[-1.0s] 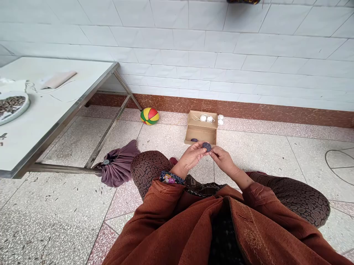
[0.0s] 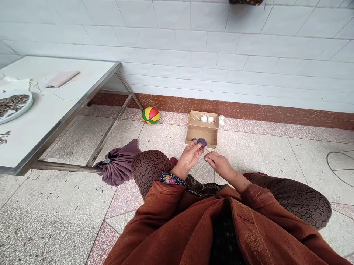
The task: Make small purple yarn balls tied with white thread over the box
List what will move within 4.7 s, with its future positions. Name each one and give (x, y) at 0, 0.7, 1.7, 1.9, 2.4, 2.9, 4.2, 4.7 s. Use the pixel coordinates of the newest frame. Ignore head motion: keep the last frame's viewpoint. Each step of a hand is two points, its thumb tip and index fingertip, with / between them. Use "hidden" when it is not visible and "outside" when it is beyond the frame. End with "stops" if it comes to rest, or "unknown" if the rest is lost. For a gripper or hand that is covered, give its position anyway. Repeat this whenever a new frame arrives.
purple yarn ball: (202, 143) (209, 153) (209, 152) (208, 151) (205, 149) (208, 151) (202, 147) (207, 150)
left hand: (202, 144)/(200, 141) (211, 158)/(208, 151) (210, 157)/(209, 149) (208, 155)/(207, 147) (208, 154)/(205, 148) (208, 155)/(205, 148) (205, 151)/(200, 145) (207, 154)/(205, 144)
right hand: (205, 159)/(204, 160) (211, 146)/(209, 148) (210, 147)/(208, 149) (210, 147)/(210, 150) (207, 158)/(205, 159) (210, 151)/(209, 155) (206, 162)/(204, 164) (208, 154)/(207, 158)

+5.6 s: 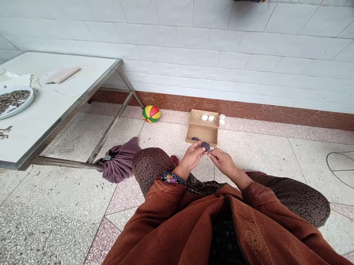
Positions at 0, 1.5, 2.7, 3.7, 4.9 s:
purple yarn ball: (205, 146) (210, 151) (208, 148) (211, 151) (210, 150)
left hand: (206, 149)/(205, 144) (210, 156)/(211, 146) (208, 151)/(210, 143) (213, 154)/(211, 149) (210, 152)/(209, 149)
right hand: (209, 155)/(207, 157) (213, 149)/(212, 152) (211, 153)/(212, 157) (219, 150)/(217, 152) (213, 157)/(211, 159)

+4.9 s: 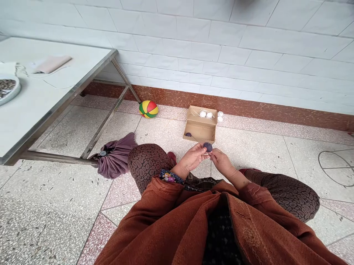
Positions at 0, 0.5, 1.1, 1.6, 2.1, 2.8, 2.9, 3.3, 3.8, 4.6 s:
purple yarn ball: (207, 147) (204, 146) (210, 155) (208, 150) (202, 146) (209, 151) (209, 151) (206, 153) (205, 147) (210, 152)
left hand: (207, 149)/(207, 146) (206, 148)/(204, 144) (213, 158)/(210, 153) (209, 152)/(208, 147) (206, 149)/(204, 143) (211, 157)/(210, 147) (210, 156)/(210, 147) (208, 159)/(208, 144) (207, 151)/(205, 144) (210, 154)/(210, 147)
right hand: (210, 154)/(208, 156) (208, 156)/(206, 157) (210, 152)/(210, 154) (210, 153)/(210, 155) (209, 163)/(206, 165) (211, 150)/(211, 153) (210, 153)/(211, 156) (211, 156)/(211, 158) (208, 155)/(207, 157) (212, 150)/(211, 153)

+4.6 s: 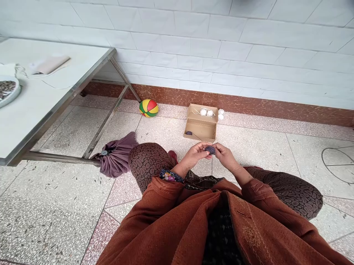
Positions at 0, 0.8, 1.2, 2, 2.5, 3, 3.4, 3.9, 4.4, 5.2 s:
purple yarn ball: (210, 150) (210, 152) (211, 151) (203, 144) (208, 148) (213, 156) (206, 148) (209, 149) (213, 156) (212, 153)
left hand: (210, 153)/(210, 146) (212, 156)/(209, 151) (210, 154)/(208, 149) (204, 147)/(200, 142) (209, 152)/(205, 146) (213, 160)/(210, 153) (208, 153)/(203, 145) (208, 154)/(206, 143) (212, 161)/(211, 148) (213, 159)/(210, 150)
right hand: (212, 148)/(211, 151) (211, 147)/(211, 149) (212, 148)/(212, 151) (207, 159)/(205, 160) (210, 149)/(210, 153) (213, 148)/(213, 151) (207, 157)/(208, 161) (209, 155)/(209, 158) (214, 150)/(213, 153) (214, 147)/(213, 150)

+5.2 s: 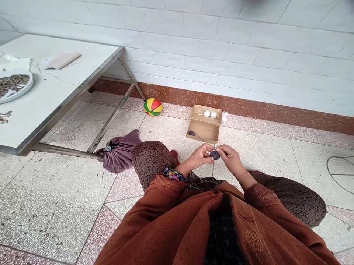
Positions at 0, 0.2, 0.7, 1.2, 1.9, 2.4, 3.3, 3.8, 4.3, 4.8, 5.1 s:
purple yarn ball: (215, 155) (215, 154) (214, 153) (215, 154) (214, 156) (214, 152) (210, 149) (216, 157) (214, 158) (209, 151) (215, 158)
left hand: (216, 161)/(213, 152) (216, 159)/(214, 152) (215, 157)/(215, 150) (214, 158)/(215, 151) (211, 161)/(213, 151) (211, 157)/(215, 148) (211, 153)/(207, 147) (215, 162)/(213, 154) (216, 164)/(212, 156) (213, 157)/(208, 149) (216, 164)/(213, 156)
right hand: (217, 149)/(216, 152) (217, 149)/(217, 152) (217, 150)/(218, 154) (218, 150)/(217, 153) (218, 152)/(215, 151) (218, 152)/(216, 152) (212, 157)/(210, 159) (218, 152)/(215, 155) (216, 153)/(216, 156) (212, 160)/(210, 160) (217, 151)/(215, 153)

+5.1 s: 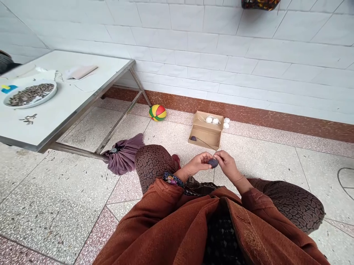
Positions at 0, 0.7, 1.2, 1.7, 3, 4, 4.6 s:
purple yarn ball: (213, 163) (209, 155) (205, 155) (204, 141) (216, 137) (213, 138) (215, 144)
left hand: (213, 168)/(212, 160) (210, 159)/(208, 151) (208, 160)/(204, 153) (206, 144)/(204, 138) (215, 139)/(215, 135) (212, 140)/(215, 136) (215, 150)/(217, 142)
right hand: (215, 156)/(214, 158) (211, 150)/(209, 153) (207, 156)/(205, 158) (207, 150)/(205, 152) (218, 132)/(217, 135) (216, 141)/(215, 144) (218, 138)/(217, 141)

